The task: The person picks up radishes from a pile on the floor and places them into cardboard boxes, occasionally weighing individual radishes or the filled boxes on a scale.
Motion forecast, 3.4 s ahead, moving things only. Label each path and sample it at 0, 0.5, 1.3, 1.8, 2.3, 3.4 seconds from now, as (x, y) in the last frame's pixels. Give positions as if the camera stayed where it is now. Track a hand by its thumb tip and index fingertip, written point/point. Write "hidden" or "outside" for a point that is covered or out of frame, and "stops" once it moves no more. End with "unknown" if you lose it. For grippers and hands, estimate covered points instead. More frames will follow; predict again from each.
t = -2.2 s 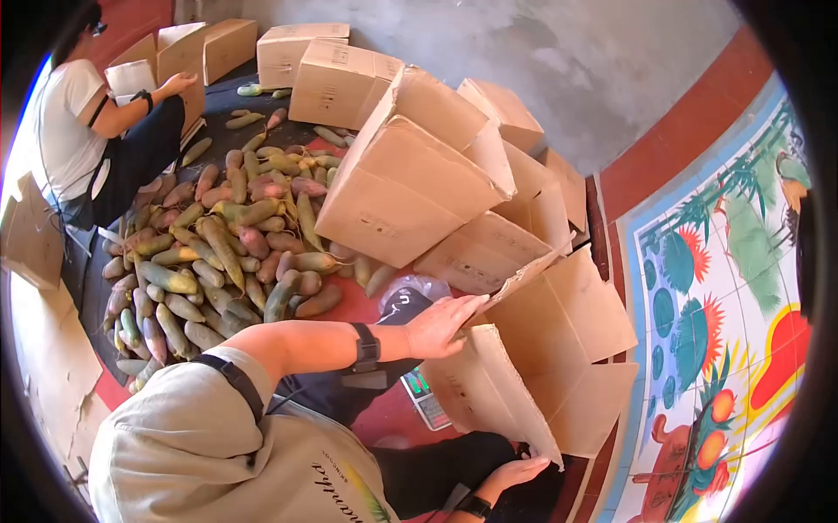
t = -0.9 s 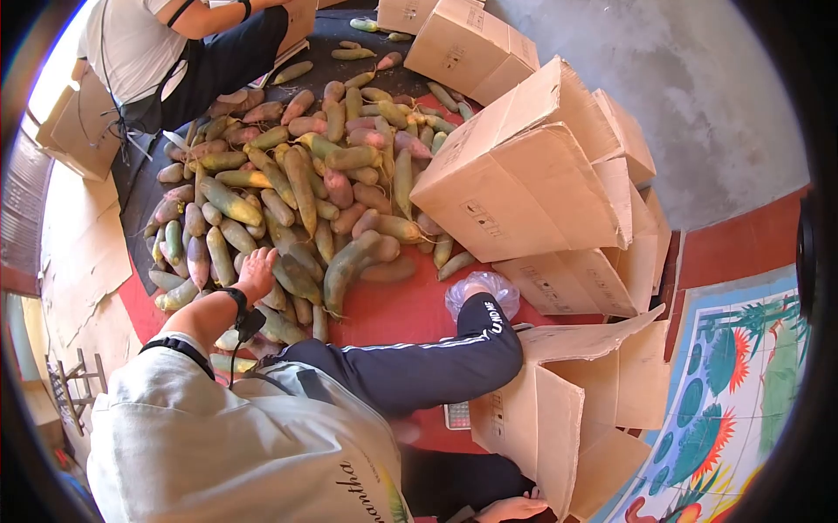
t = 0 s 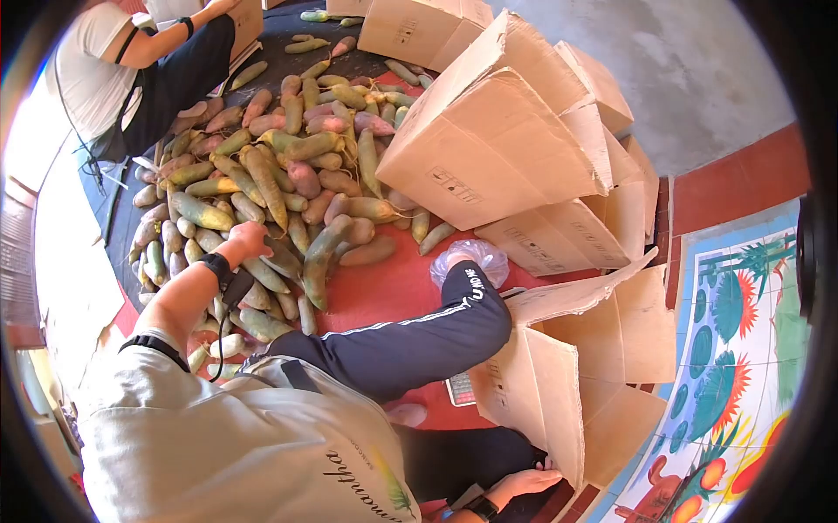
open cardboard box: (570, 366) (568, 366) (585, 381) (602, 397) (593, 394) (577, 370)
green radish with yellow tip: (280, 256) (296, 228) (441, 318) (503, 419) (633, 441) hidden
left hand: (271, 255)/(262, 238) (298, 220)/(276, 213) (424, 267)/(418, 287) (517, 392)/(494, 394) (557, 402)/(612, 368) (526, 363)/(559, 359)
right hand: (560, 473)/(560, 461) (560, 473)/(557, 462) outside/(582, 507) (520, 482)/(515, 473) (626, 510)/(616, 499) (584, 436)/(579, 445)

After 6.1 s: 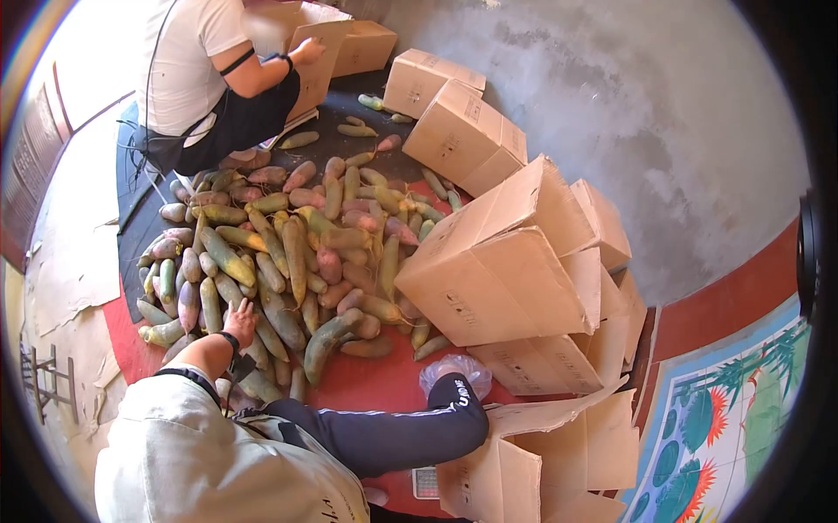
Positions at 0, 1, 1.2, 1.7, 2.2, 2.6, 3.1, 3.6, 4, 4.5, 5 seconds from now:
open cardboard box: (540, 455) (540, 455) (540, 455) (540, 455) (540, 455) (542, 473) (543, 469) (543, 464) (540, 460) stops
large green radish: (281, 319) (281, 319) (283, 320) (384, 318) (474, 465) (576, 516) outside hidden hidden hidden hidden

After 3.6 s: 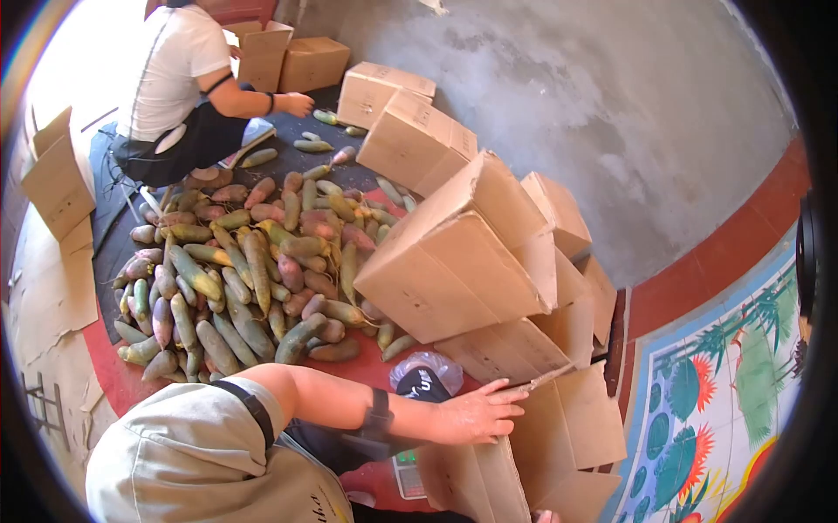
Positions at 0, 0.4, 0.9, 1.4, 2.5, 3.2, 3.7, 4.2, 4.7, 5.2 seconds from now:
open cardboard box: (521, 447) (516, 443) (516, 449) (510, 447) (505, 445) (509, 446) (514, 456) (537, 462) (562, 474) (562, 474)
thick pale green radish: (217, 346) (217, 346) (217, 346) (217, 346) (217, 346) (238, 341) (252, 345) (412, 360) (500, 441) (533, 470)
left hand: (492, 441)/(496, 430) (476, 428)/(477, 421) (266, 332)/(265, 327) (191, 342)/(193, 328) (188, 348)/(192, 338) (233, 338)/(221, 327) (249, 353)/(243, 331) (412, 372)/(430, 337) (508, 479)/(533, 421) (526, 486)/(556, 444)
right hand: (544, 513)/(540, 513) (515, 511)/(525, 519) (514, 512)/(531, 508) (515, 501)/(535, 496) (520, 509)/(535, 505) (520, 519)/(536, 511) outside/(535, 517) (480, 504)/(506, 493) (488, 512)/(519, 494) outside

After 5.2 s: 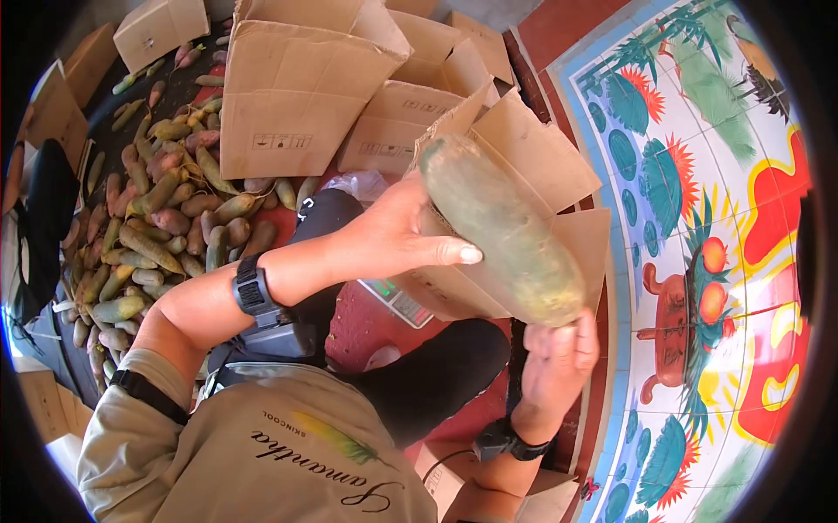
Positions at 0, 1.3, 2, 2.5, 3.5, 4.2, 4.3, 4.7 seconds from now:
open cardboard box: (524, 183) (487, 206) (496, 210) (518, 228) (510, 228) (506, 225) (508, 223) (501, 225)
thick pale green radish: (501, 233) (459, 222) stops
left hand: (472, 261)/(481, 183) (414, 237)/(413, 211) (414, 219)/(413, 189) (403, 210)/(400, 170) (396, 212)/(389, 163) (410, 227)/(401, 170) (412, 228)/(404, 171) (414, 227)/(408, 165)
right hand: (563, 321)/(551, 318) (529, 265)/(524, 269) (514, 275)/(530, 277) (517, 288)/(544, 275) (509, 317)/(527, 312) (511, 311)/(527, 303) (512, 313)/(527, 306) (506, 314)/(518, 311)

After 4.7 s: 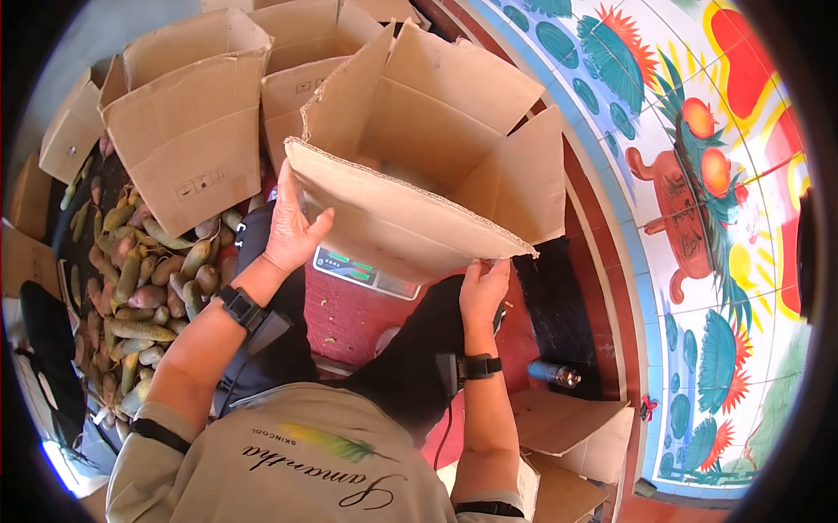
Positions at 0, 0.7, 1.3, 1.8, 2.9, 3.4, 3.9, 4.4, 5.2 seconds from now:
open cardboard box: (422, 167) (408, 167) (405, 167) (406, 169) (393, 168) (374, 177) (366, 185) (364, 186) (363, 175)
left hand: (325, 211)/(288, 153) (329, 229)/(299, 172) (332, 220)/(296, 162) (327, 226)/(299, 168) (211, 251)/(184, 220) (203, 377)/(192, 364) (199, 382)/(188, 372) (191, 332)/(185, 325) (244, 269)/(235, 257)
right hand: (477, 260)/(490, 253) (482, 257)/(494, 244) (482, 258)/(494, 247) (483, 257)/(492, 248) (498, 262)/(506, 246) (501, 261)/(512, 244) stops

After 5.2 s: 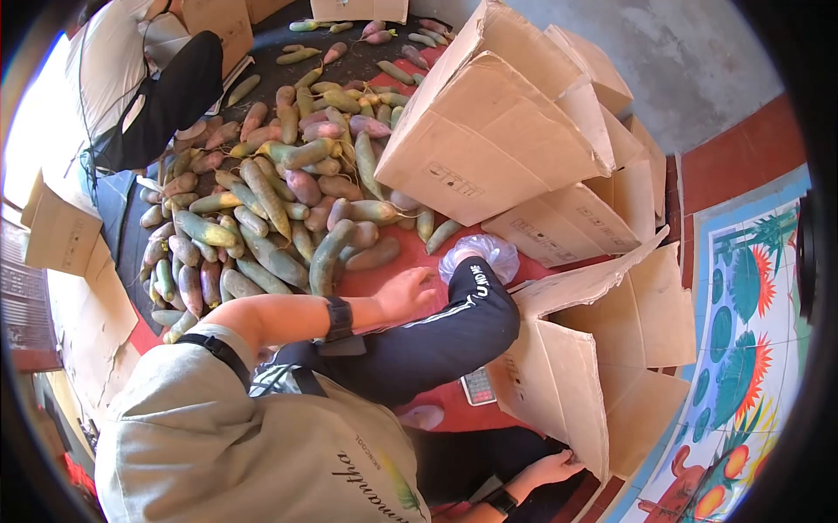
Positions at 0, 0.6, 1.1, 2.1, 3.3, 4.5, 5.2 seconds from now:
open cardboard box: (589, 350) (589, 347) (589, 341) (596, 351) (634, 451) (597, 357) (586, 347)
long yellowish-green radish: (266, 196) (266, 196) (266, 196) (278, 182) (555, 508) (635, 436) hidden
left hand: (428, 289)/(428, 271) (286, 252)/(281, 246) (291, 258)/(287, 253) (289, 204)/(284, 209) (561, 484)/(544, 490) (547, 357)/(563, 301) (556, 347)/(563, 328)
right hand: (571, 453)/(585, 451) (570, 453)/(590, 451) (568, 454)/(593, 454) (570, 451)/(588, 450) (577, 482)/(605, 466) (629, 431)/(648, 425) (636, 422)/(628, 423)

